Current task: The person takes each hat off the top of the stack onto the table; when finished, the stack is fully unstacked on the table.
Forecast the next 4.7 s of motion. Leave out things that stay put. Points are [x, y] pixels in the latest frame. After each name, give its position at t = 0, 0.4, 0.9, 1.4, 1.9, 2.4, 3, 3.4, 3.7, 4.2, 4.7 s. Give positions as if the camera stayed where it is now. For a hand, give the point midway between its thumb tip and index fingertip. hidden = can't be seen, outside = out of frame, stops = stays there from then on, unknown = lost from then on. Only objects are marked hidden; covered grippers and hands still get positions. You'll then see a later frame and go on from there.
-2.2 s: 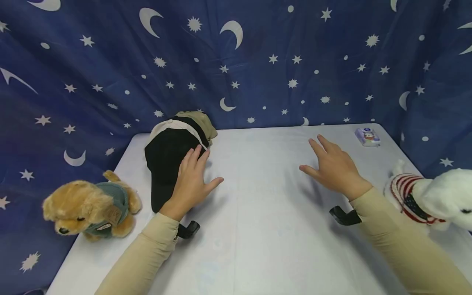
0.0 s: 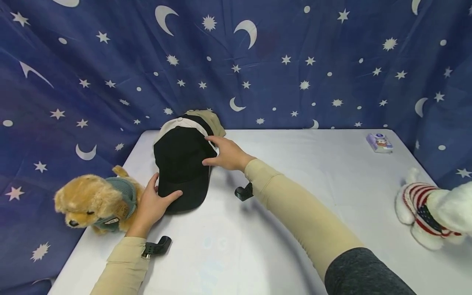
black baseball cap: [184, 167] [182, 168] [182, 167] [179, 168] [182, 165] [194, 167] [215, 174] [224, 177] [232, 180] [243, 186] [261, 176]
left hand: [167, 180] [168, 181] [168, 181] [167, 182] [169, 178] [179, 179] [196, 182] [204, 184] [211, 185] [222, 188] [233, 191]
right hand: [204, 149] [196, 144] [192, 141] [189, 145] [194, 140] [207, 142] [230, 145] [245, 145] [249, 150] [261, 155] [276, 139]

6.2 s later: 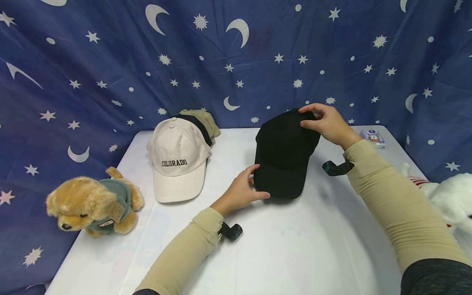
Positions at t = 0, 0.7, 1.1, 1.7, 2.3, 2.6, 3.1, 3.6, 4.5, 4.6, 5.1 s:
black baseball cap: [285, 152] [303, 147] [310, 146] [316, 143] [321, 142] [324, 141] [328, 141] [332, 141] stops
left hand: [264, 179] [284, 172] [291, 171] [299, 167] [305, 164] [309, 164] [315, 166] [321, 166] [326, 164] [323, 162] [297, 150]
right hand: [298, 118] [317, 111] [322, 109] [329, 107] [333, 107] [337, 107] [339, 107] [343, 107] [349, 106] [348, 107] [339, 108]

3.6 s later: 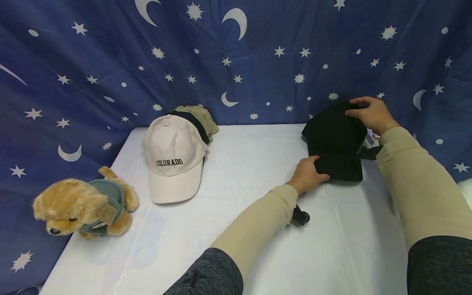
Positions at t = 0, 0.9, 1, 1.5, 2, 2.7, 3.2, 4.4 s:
left hand: [322, 166] [328, 164] [324, 162] [297, 150] [268, 147] [228, 159] [196, 165] [157, 173]
right hand: [347, 104] [353, 103] [353, 103] [343, 106] [325, 120] [299, 135] [279, 142] [238, 154]

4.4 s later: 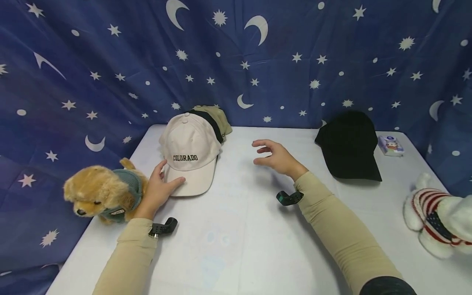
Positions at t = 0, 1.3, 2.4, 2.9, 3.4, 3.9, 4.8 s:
white Colorado cap: [190, 153] [189, 155] [192, 158] [209, 157] [227, 158] [244, 160] [275, 155]
left hand: [174, 168] [174, 171] [177, 169] [190, 172] [205, 174] [222, 175] [254, 168]
right hand: [252, 153] [213, 151] [203, 147] [222, 142] [242, 141] [259, 143] [293, 138]

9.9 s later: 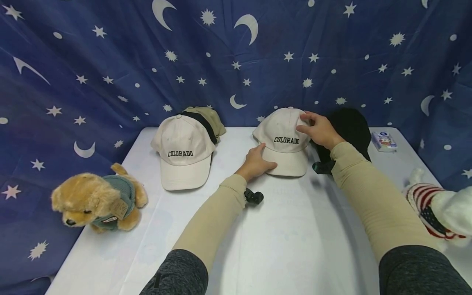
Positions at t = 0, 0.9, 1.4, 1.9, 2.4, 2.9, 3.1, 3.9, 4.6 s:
left hand: [269, 153] [270, 152] [268, 149] [254, 147] [235, 150] [201, 153] [187, 153] [167, 158] [167, 158]
right hand: [298, 123] [303, 123] [309, 132] [309, 140] [295, 146] [270, 150] [259, 151] [224, 152] [210, 147]

